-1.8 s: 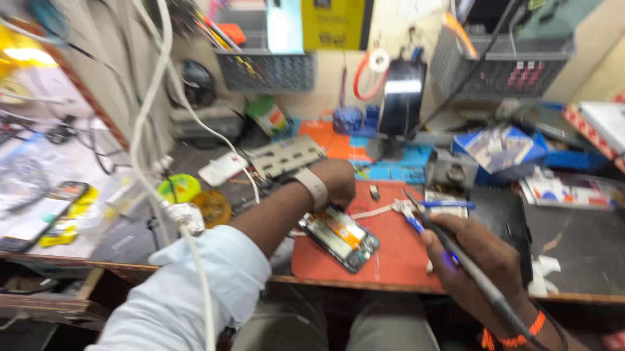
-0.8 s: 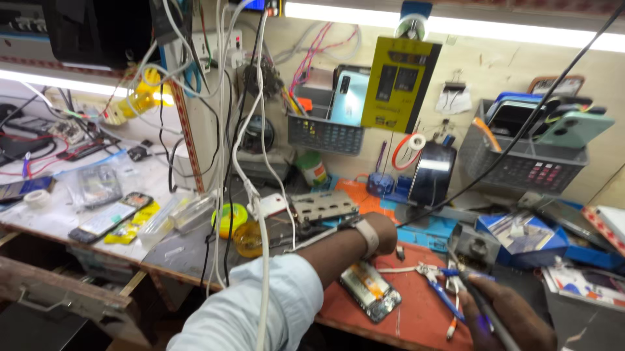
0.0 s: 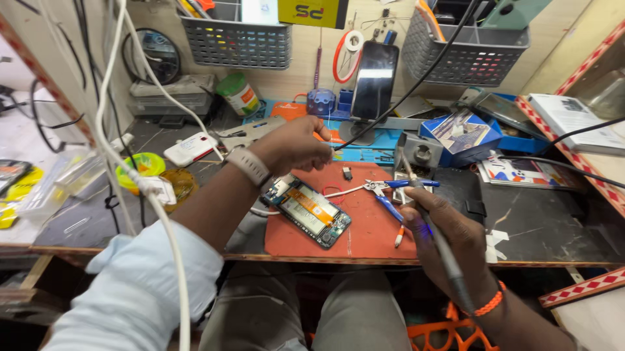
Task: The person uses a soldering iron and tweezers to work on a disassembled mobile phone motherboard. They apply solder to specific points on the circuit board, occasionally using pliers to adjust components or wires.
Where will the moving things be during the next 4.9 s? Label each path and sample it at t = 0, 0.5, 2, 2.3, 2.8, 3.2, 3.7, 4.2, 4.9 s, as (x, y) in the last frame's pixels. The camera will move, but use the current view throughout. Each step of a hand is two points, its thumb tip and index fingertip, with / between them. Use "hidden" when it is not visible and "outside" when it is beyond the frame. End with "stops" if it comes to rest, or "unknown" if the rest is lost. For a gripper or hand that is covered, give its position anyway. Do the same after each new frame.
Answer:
grey digital soldering iron: (437, 239) (377, 190) (417, 221) (413, 222) (434, 244) (418, 223) (405, 229) (389, 232) (443, 219)
thin solder wire: (327, 139) (366, 114) (335, 135) (334, 135) (336, 135) (339, 133) (336, 127) (339, 130) (342, 134)
left hand: (332, 155)/(329, 152) (352, 160)/(351, 157) (340, 185)/(334, 182) (339, 182)/(336, 185) (339, 182)/(337, 182) (337, 186)/(336, 186) (340, 186)/(338, 188) (342, 177)/(341, 177) (341, 187)/(342, 183)
right hand: (405, 209)/(410, 188) (348, 176)/(363, 154) (395, 213)/(405, 204) (388, 214)/(399, 206) (412, 234)/(418, 221) (390, 212)/(401, 204) (390, 214)/(395, 209) (374, 218)/(378, 209) (424, 210)/(426, 201)

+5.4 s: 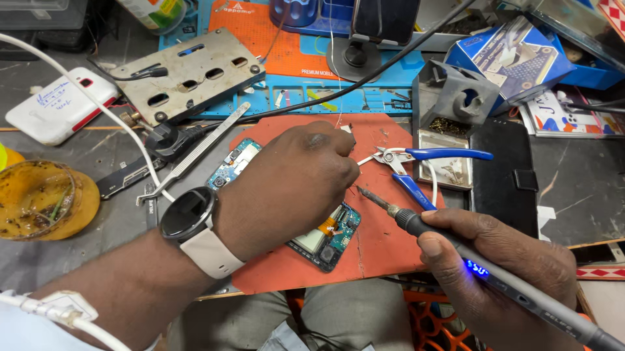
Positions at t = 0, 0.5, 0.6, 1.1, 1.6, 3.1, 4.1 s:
grey digital soldering iron: (471, 259) (447, 286) (457, 289) (473, 264) (470, 259) (527, 279) (463, 252)
thin solder wire: (340, 93) (341, 95) (340, 86) (332, 92) (336, 90) (334, 91) (326, 118)
left hand: (338, 183)/(333, 187) (340, 183)/(331, 184) (336, 172)/(328, 172) (335, 187)/(324, 188) (337, 189)/(325, 190) (340, 183)/(338, 178) (308, 222)/(296, 215)
right hand: (427, 240)/(433, 219) (408, 261)/(409, 237) (412, 263)/(413, 240) (427, 244)/(436, 222) (416, 235)/(421, 213) (468, 251)/(459, 235) (446, 253)/(455, 240)

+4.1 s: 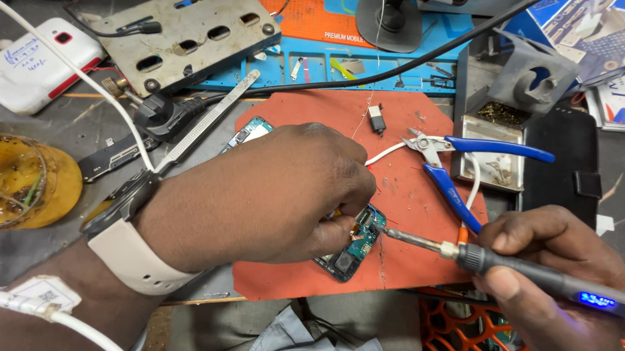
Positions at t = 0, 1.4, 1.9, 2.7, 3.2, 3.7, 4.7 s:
grey digital soldering iron: (516, 270) (509, 277) (506, 278) (504, 280) (505, 279) (503, 279) (531, 233)
thin solder wire: (369, 100) (367, 113) (364, 114) (362, 114) (362, 114) (361, 116) (350, 53)
left hand: (337, 229)/(323, 219) (334, 232)/(320, 225) (335, 228)/(320, 225) (340, 229)/(322, 225) (336, 228)/(319, 226) (336, 226)/(320, 226) (329, 152)/(331, 143)
right hand: (495, 269)/(506, 253) (479, 270)/(489, 256) (478, 271)/(486, 257) (475, 273)/(486, 258) (476, 273)/(492, 255) (479, 272)/(488, 257) (529, 239)/(534, 220)

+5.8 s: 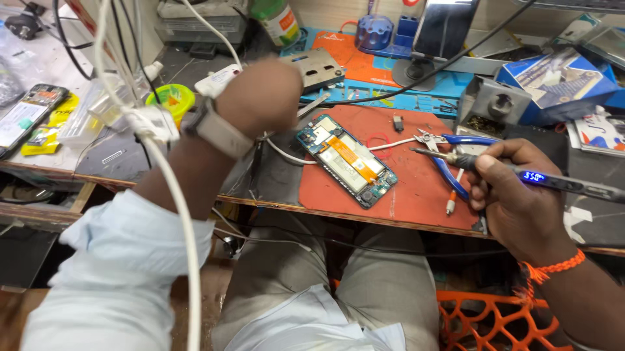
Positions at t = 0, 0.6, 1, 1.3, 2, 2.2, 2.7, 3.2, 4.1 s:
grey digital soldering iron: (518, 175) (523, 176) (522, 173) (514, 171) (490, 166) (489, 167) (490, 168) (490, 167) (478, 194)
metal tweezers: (311, 106) (289, 118) (320, 91) (364, 95) (356, 99) (355, 99) (356, 102) (356, 103) (363, 135)
left hand: (286, 107)/(287, 98) (275, 124)/(279, 109) (329, 121)/(332, 111) (374, 115)/(377, 105) (372, 139)/(372, 107) (371, 140)/(369, 111) (375, 140)/(371, 112) (376, 141)/(373, 112) (376, 149)/(376, 128)
right hand: (487, 161)/(484, 160) (476, 162)/(477, 161) (475, 160)/(476, 158) (475, 162)/(474, 157) (475, 164)/(474, 158) (476, 164)/(476, 160) (477, 165)/(477, 162) (477, 164)/(478, 162) (467, 188)/(467, 189)

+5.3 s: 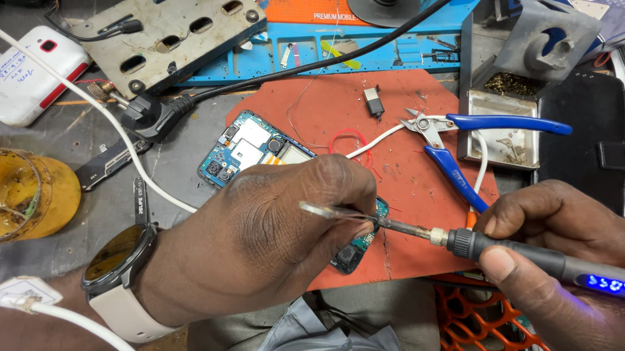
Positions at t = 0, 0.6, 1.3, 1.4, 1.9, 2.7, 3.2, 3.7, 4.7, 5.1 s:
grey digital soldering iron: (522, 256) (522, 263) (524, 270) (523, 272) (525, 265) (533, 258) (532, 259) (537, 258) (523, 259) (524, 261)
metal tweezers: (337, 213) (333, 207) (337, 205) (337, 204) (334, 200) (332, 203) (329, 203) (315, 182) (320, 191) (324, 194)
left hand: (361, 232)/(366, 202) (361, 235)/(364, 199) (363, 235)/(365, 194) (363, 236)/(362, 197) (367, 234)/(359, 210) (366, 232)/(363, 197) (363, 235)/(361, 196) (359, 232)/(358, 179) (361, 239)/(364, 185) (362, 239)/(366, 197)
right hand: (494, 253)/(497, 233) (489, 260)/(501, 236) (490, 265)/(498, 242) (487, 265)/(498, 244) (489, 262)/(499, 240) (512, 253)/(529, 231) (509, 253)/(529, 229) (514, 246)/(535, 223) (494, 256)/(509, 231) (493, 262)/(507, 231)

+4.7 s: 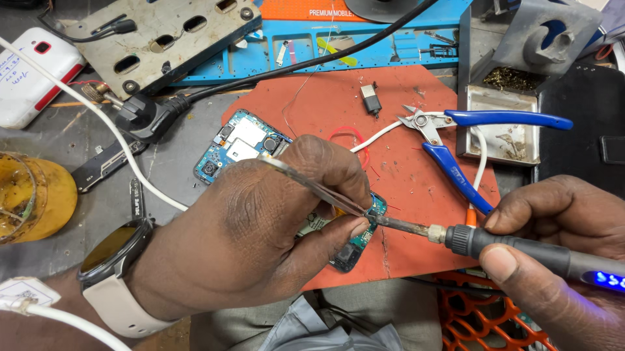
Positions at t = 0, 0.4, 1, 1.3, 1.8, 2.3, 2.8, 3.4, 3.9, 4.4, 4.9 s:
grey digital soldering iron: (522, 253) (523, 255) (520, 277) (518, 271) (518, 269) (520, 250) (522, 247) (522, 249) (520, 256) (513, 271) (517, 246)
metal tweezers: (314, 186) (319, 189) (319, 182) (319, 174) stops
left hand: (356, 234)/(358, 179) (357, 234)/(360, 192) (357, 228)/(355, 188) (355, 229)/(357, 177) (358, 224)/(356, 187) (356, 224)/(358, 179) (359, 224)/(353, 184) (362, 222)/(350, 184) (359, 224)/(351, 193) (359, 226)/(356, 188) (355, 222)/(350, 188)
right hand: (493, 251)/(508, 226) (491, 257)/(506, 225) (484, 270)/(499, 241) (485, 266)/(492, 236) (478, 268)/(486, 236) (486, 247)/(498, 221) (492, 246)/(504, 222) (489, 249)/(502, 223) (483, 260)/(495, 231) (468, 266)/(475, 240) (483, 246)/(494, 218)

